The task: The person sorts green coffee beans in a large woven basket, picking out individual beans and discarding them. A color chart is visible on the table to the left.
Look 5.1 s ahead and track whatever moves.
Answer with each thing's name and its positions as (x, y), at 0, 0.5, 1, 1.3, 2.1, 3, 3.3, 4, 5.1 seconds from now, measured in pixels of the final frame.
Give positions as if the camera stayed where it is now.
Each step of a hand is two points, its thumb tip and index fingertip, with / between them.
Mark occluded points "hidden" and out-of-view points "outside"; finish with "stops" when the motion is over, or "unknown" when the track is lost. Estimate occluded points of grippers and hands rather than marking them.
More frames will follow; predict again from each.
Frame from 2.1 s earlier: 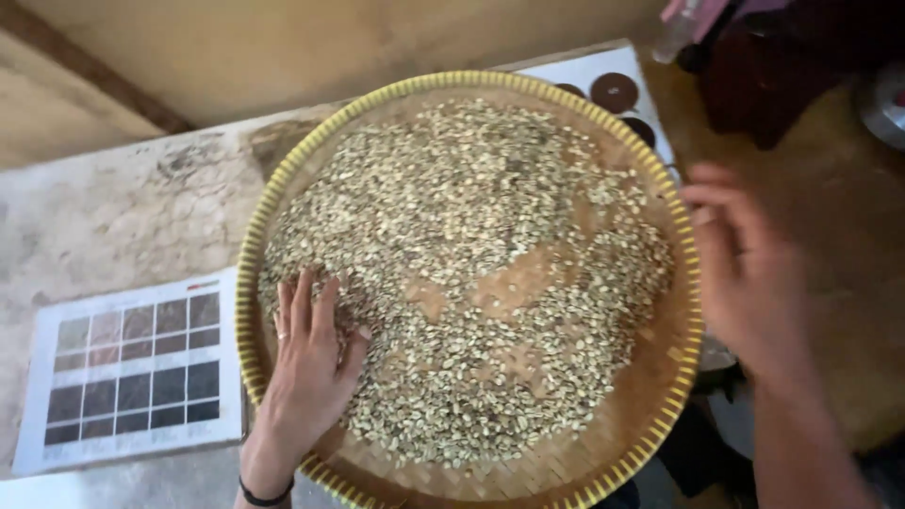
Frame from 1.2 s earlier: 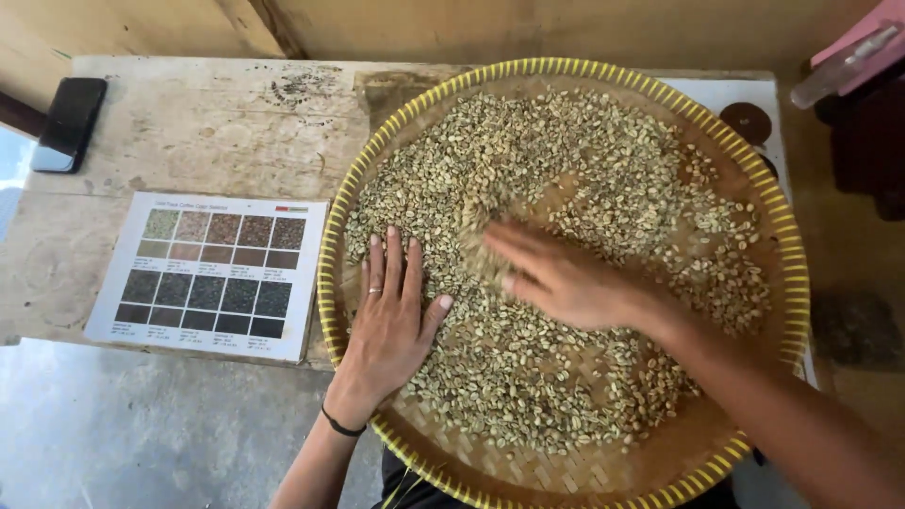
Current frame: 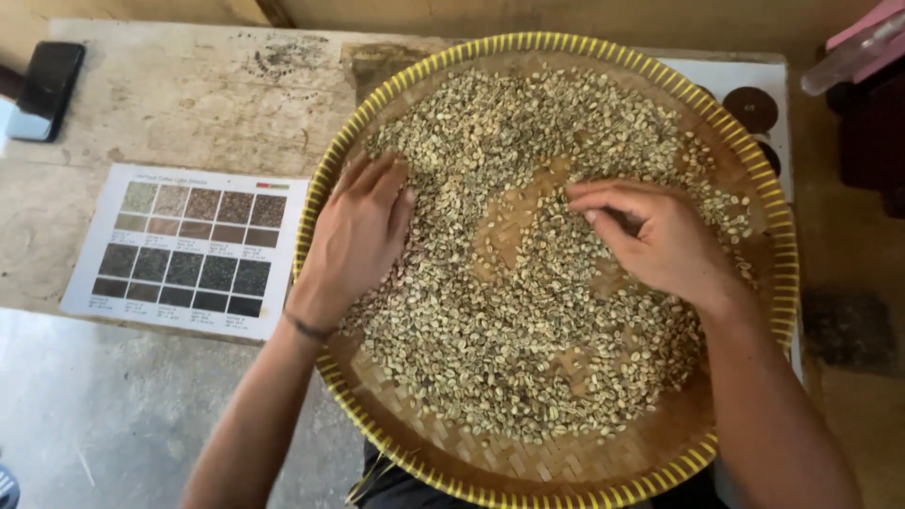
pile of green coffee beans: (537, 252) (532, 244) (524, 251) (519, 248) (526, 236) stops
left hand: (413, 194)/(413, 174) (494, 185)/(474, 125) (606, 342)/(609, 258) (623, 394)/(653, 332) (542, 416)/(563, 411) (483, 192)/(498, 176) (484, 205)/(502, 200) (481, 206)/(486, 213) (495, 205)/(504, 212)
right hand: (596, 214)/(571, 210) (629, 186)/(607, 174) (627, 184)/(606, 176) (632, 179)/(611, 173) (602, 195)/(591, 185) (522, 280)/(516, 275) (526, 262)/(525, 254) (489, 289)/(483, 287) (540, 214)/(530, 212)

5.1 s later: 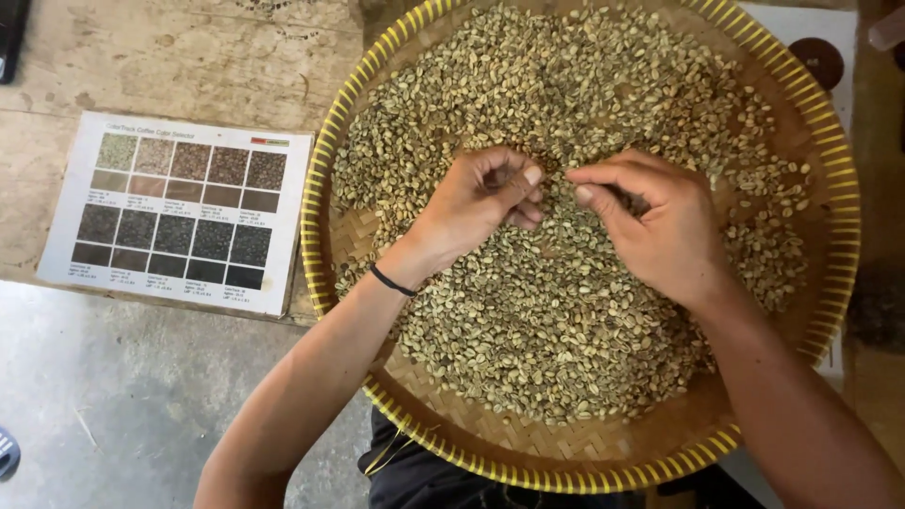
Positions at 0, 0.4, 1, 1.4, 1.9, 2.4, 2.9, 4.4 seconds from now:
small bunch of dark coffee beans: hidden (525, 220) (525, 213) (525, 208) (525, 202) (529, 214) hidden hidden
left hand: (536, 176)/(543, 183) (553, 189)/(563, 203) (505, 146)/(506, 171) (525, 175)/(547, 184) (542, 170)/(573, 196) (529, 158)/(579, 205) (533, 169)/(542, 205) (474, 149)/(475, 151)
right hand: (589, 188)/(577, 185) (566, 214)/(553, 209) (607, 304)/(604, 312) (628, 329)/(624, 326) (599, 267)/(594, 261) (570, 208)/(561, 203) (622, 175)/(596, 164) (554, 148)/(546, 134)

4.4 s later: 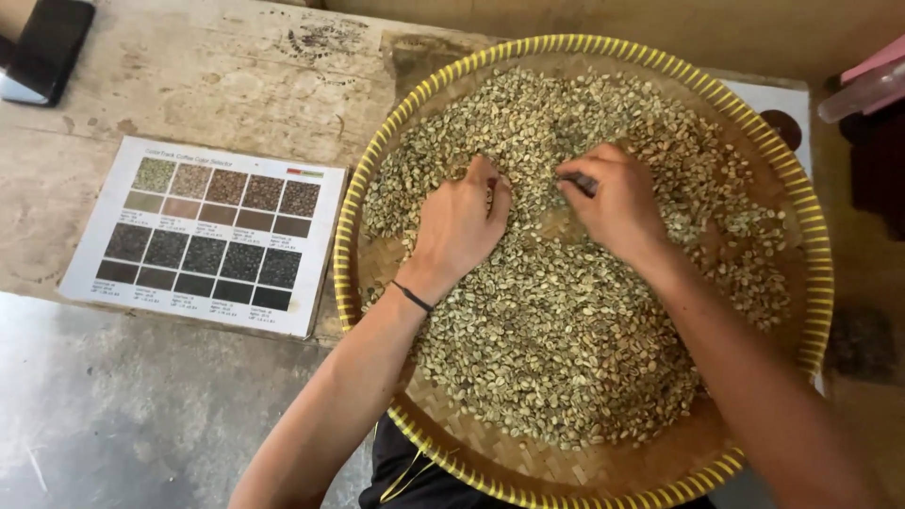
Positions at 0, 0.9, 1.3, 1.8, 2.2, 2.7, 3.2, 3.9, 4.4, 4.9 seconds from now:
left hand: (499, 186)/(498, 189) (541, 195)/(540, 211) (533, 189)/(534, 213) (543, 193)/(543, 211) (534, 201)/(538, 212) (540, 199)/(546, 211) (542, 195)/(546, 206) (545, 211)/(552, 219) (549, 200)/(555, 216) (550, 213)/(557, 218)
right hand: (565, 189)/(559, 177) (546, 199)/(552, 199) (552, 198)/(550, 194) (562, 194)/(556, 191) (556, 202)/(551, 202) (557, 207)/(554, 206) (563, 196)/(554, 194) (564, 206)/(549, 198) (560, 203)/(550, 202) (564, 202)/(557, 206)

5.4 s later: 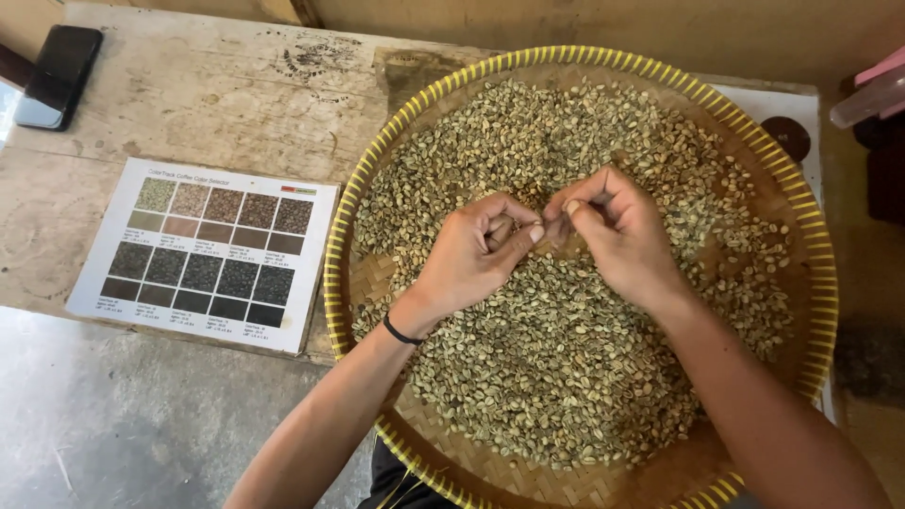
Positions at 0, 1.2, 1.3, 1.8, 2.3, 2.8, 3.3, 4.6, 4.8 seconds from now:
small bunch of dark coffee beans: hidden (490, 224) (498, 226) (503, 237) hidden hidden hidden hidden hidden
left hand: (533, 237)/(539, 227) (471, 175)/(528, 200) (482, 178)/(539, 207) (527, 224)/(551, 204) (696, 242)/(711, 227) outside outside (462, 292)/(447, 229) (477, 284)/(457, 230)
right hand: (569, 209)/(563, 212) (545, 218)/(540, 216) (539, 221)/(535, 219) (584, 180)/(572, 176) (629, 143)/(621, 143) (629, 169)/(624, 162) (623, 188)/(608, 178) (609, 166)/(606, 134) (567, 162)/(578, 112)

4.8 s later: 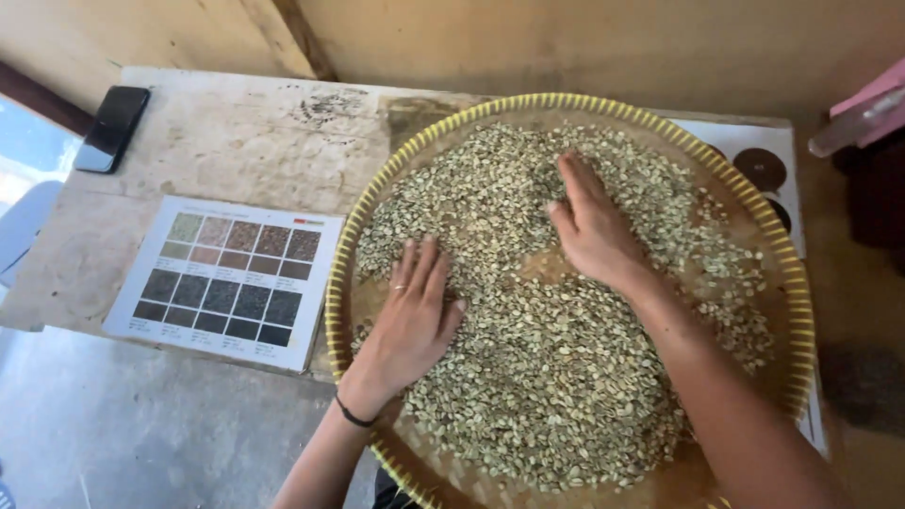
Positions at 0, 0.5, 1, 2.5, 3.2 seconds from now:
left hand: (464, 310)/(448, 260) (429, 285)/(442, 253) (438, 240)/(452, 231) (479, 206)/(484, 203) (490, 215)/(491, 210)
right hand: (547, 199)/(558, 155) (504, 326)/(475, 311) (545, 310)/(548, 308) (582, 213)/(580, 212) (561, 228)/(554, 225)

